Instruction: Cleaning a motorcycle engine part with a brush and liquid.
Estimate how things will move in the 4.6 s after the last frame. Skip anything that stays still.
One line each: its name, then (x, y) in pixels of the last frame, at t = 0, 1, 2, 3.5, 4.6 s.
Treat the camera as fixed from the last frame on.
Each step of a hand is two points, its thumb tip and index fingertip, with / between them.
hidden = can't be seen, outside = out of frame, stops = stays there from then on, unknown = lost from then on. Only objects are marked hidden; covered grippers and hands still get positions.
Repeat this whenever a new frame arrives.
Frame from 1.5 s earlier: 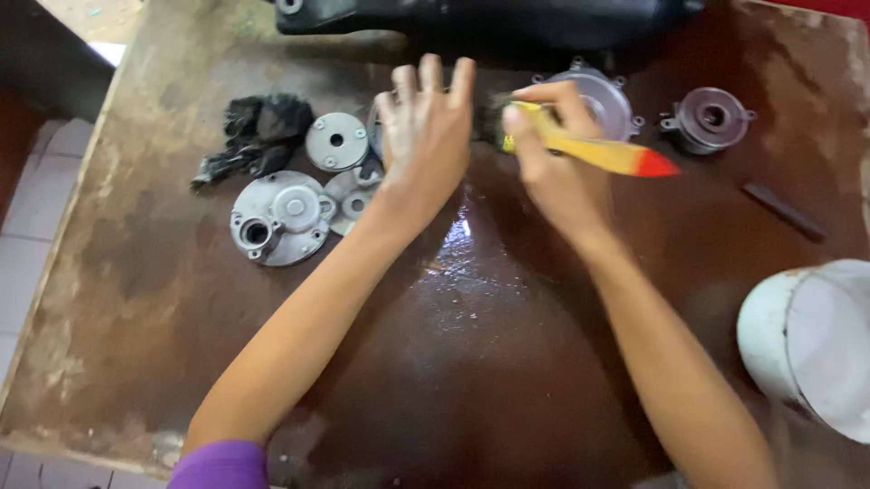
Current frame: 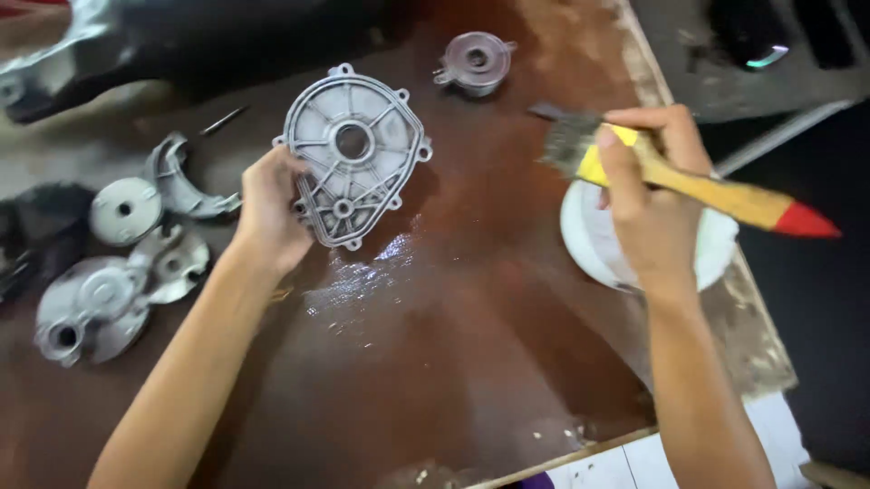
silver gearbox cover: (352, 156) (298, 157) (310, 155) (310, 159) (309, 164)
yellow paintbrush with red tip: (687, 181) (422, 179) (444, 156) (442, 170) (425, 208)
left hand: (308, 164)/(335, 152) (270, 142)/(300, 170) (283, 144)/(309, 177) stops
right hand: (596, 148)/(602, 137) (353, 190)/(355, 180) (385, 157)/(382, 153) (392, 141)/(395, 136) (367, 199)/(369, 187)

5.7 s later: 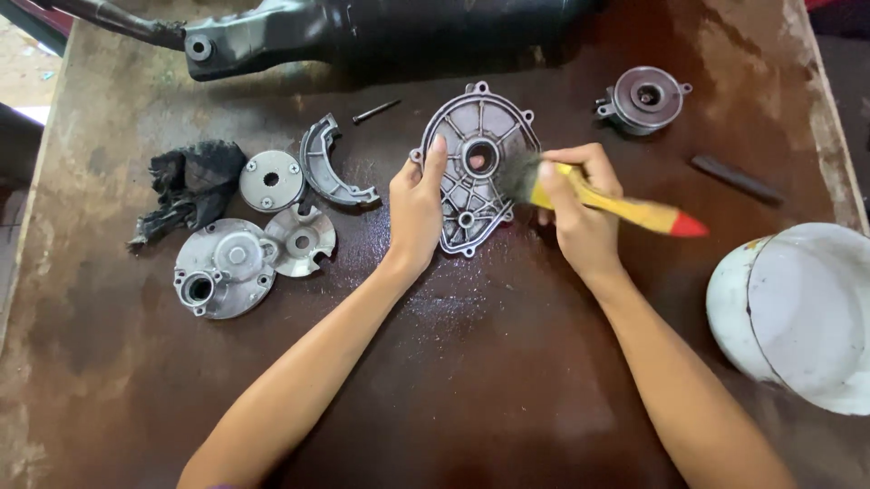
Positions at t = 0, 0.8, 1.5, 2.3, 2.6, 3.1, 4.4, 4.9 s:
yellow paintbrush with red tip: (601, 201) (565, 162) (546, 214) (607, 198) (600, 203) (592, 205) (564, 222) outside
right hand: (530, 183)/(531, 180) (497, 153)/(500, 142) (491, 196)/(492, 175) (528, 187)/(527, 184) (543, 169)/(542, 163) (531, 180)/(530, 180) (512, 191)/(512, 180) (756, 214)/(761, 204)

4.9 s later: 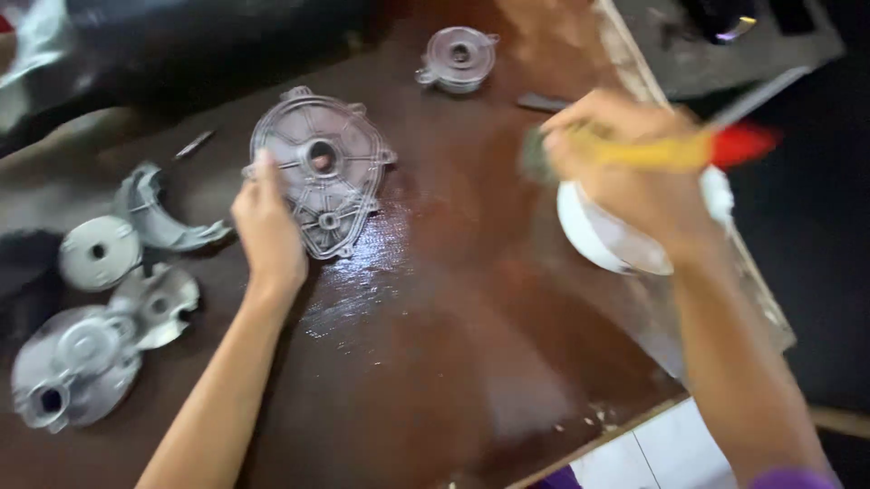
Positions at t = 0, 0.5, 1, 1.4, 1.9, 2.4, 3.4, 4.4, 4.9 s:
silver gearbox cover: (319, 167) (316, 159) (315, 155) (320, 162) (321, 160) (323, 161) (311, 163) stops
yellow paintbrush with red tip: (639, 152) (737, 114) (351, 180) (379, 216) (375, 204) (407, 214) (424, 183) (421, 176) (421, 172)
left hand: (261, 156)/(295, 184) (249, 147)/(291, 166) (243, 150)/(295, 166) (245, 153)/(288, 158) (248, 154)/(288, 163) (248, 152)/(289, 158) (234, 155)/(279, 155) stops
right hand: (550, 140)/(554, 130) (650, 135)/(650, 130) (292, 180)/(287, 158) (315, 235)/(309, 224) (298, 221)/(296, 207) (342, 232)/(338, 223) (353, 208)/(353, 200) (357, 202)/(358, 201) (350, 197)/(364, 189)

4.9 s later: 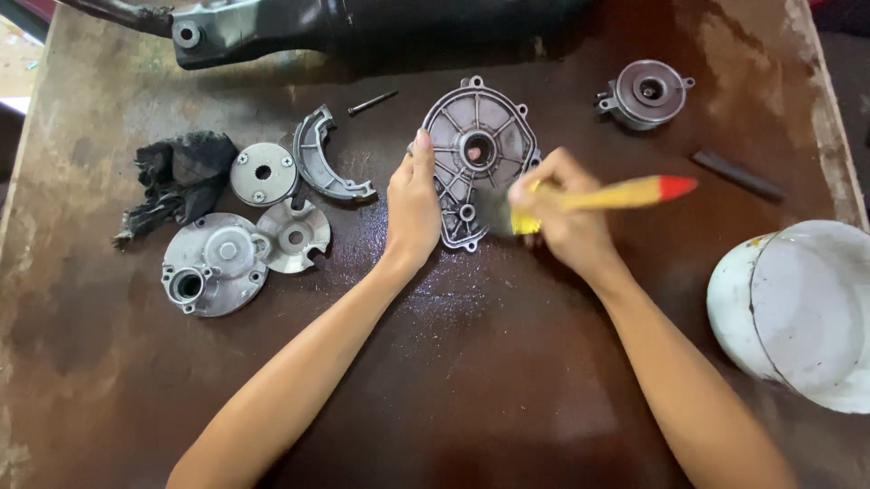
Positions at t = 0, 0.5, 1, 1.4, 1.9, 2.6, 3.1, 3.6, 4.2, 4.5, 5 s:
yellow paintbrush with red tip: (585, 201) (581, 205) (580, 205) (579, 216) (579, 212) (592, 194) (589, 197) (587, 198) (570, 226) stops
left hand: (419, 135)/(448, 140) (419, 133)/(454, 150) (420, 131)/(451, 146) (423, 136)/(445, 173) (422, 136)/(448, 160) (424, 137)/(450, 150) (423, 135)/(451, 152) (427, 135)/(452, 157) (426, 142)/(451, 163) (425, 140)/(447, 169) (422, 140)/(445, 150)
right hand: (505, 202)/(519, 199) (501, 205)/(515, 199) (502, 209)/(513, 202) (534, 166)/(546, 165) (534, 167)/(545, 161) (538, 162)/(543, 161) (536, 163)/(544, 158) (526, 176)/(534, 174) (526, 181)/(535, 179) (506, 205)/(516, 199) (519, 189)/(526, 186)

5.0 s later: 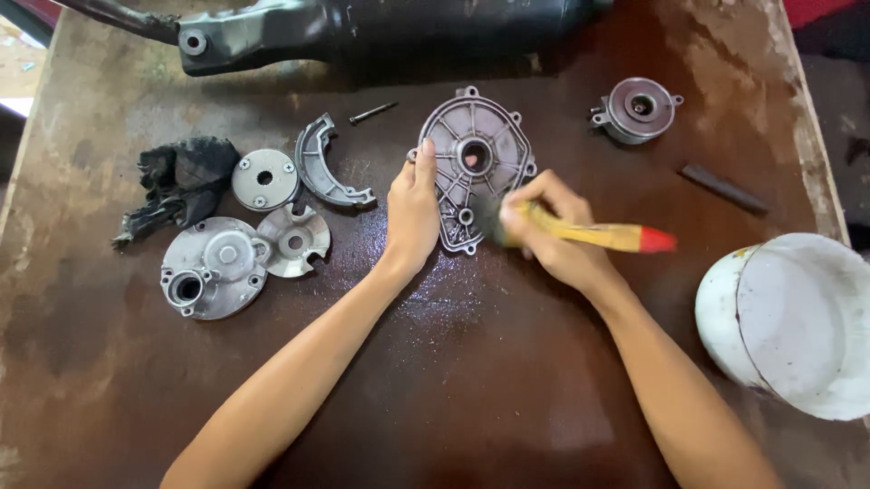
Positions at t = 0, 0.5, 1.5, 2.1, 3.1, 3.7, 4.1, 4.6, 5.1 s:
silver gearbox cover: (472, 166) (475, 167) (472, 166) (482, 164) (476, 166) (488, 151) (488, 151) (485, 173) (489, 167)
yellow paintbrush with red tip: (574, 232) (579, 229) (566, 235) (548, 221) (557, 195) (611, 192) (578, 207) (582, 204) (608, 181)
left hand: (425, 143)/(447, 153) (429, 145)/(448, 174) (424, 143)/(450, 165) (433, 143)/(452, 176) (429, 145)/(450, 152) (436, 144)/(449, 117) (458, 148)/(474, 119) (439, 148)/(489, 133) (444, 152)/(482, 133)
right hand: (520, 191)/(528, 189) (531, 184)/(540, 179) (516, 196)/(521, 195) (470, 222)/(472, 222) (502, 163)/(517, 151) (603, 149)/(591, 146) (552, 166)/(549, 159) (538, 160)/(542, 159) (556, 145)/(563, 144)

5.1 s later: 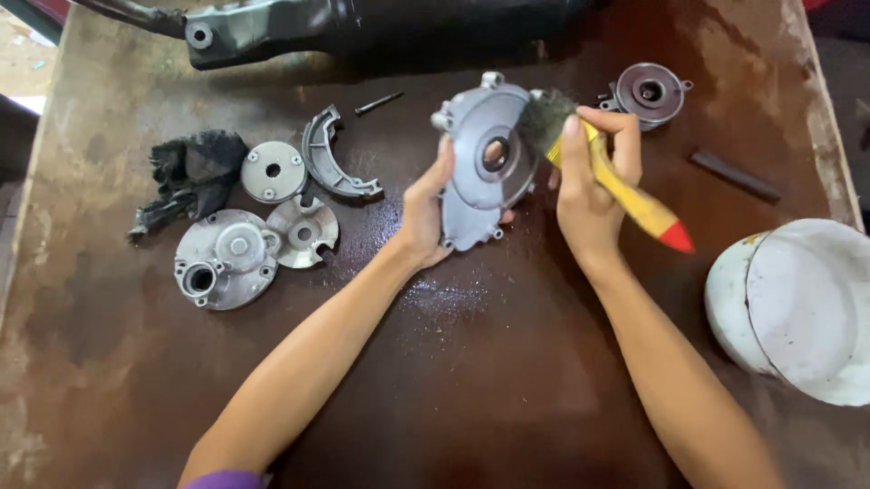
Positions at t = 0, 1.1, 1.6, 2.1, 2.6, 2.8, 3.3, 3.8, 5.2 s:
silver gearbox cover: (488, 162) (467, 157) (464, 161) (464, 159) (465, 161) (461, 156) (463, 161) stops
yellow paintbrush with red tip: (605, 174) (569, 234) (564, 234) (569, 224) (571, 224) (584, 207) (570, 208) (582, 204) (565, 232)
left hand: (444, 147)/(481, 129) (406, 139)/(465, 121) (407, 145)/(459, 125) stops
right hand: (554, 139)/(561, 139) (532, 176)/(535, 176) (537, 173)/(540, 170) (540, 163)/(544, 158) (543, 166)/(551, 160) (539, 169)/(544, 168) (514, 184)/(513, 175) (509, 183)/(507, 179) (521, 184)/(534, 188)

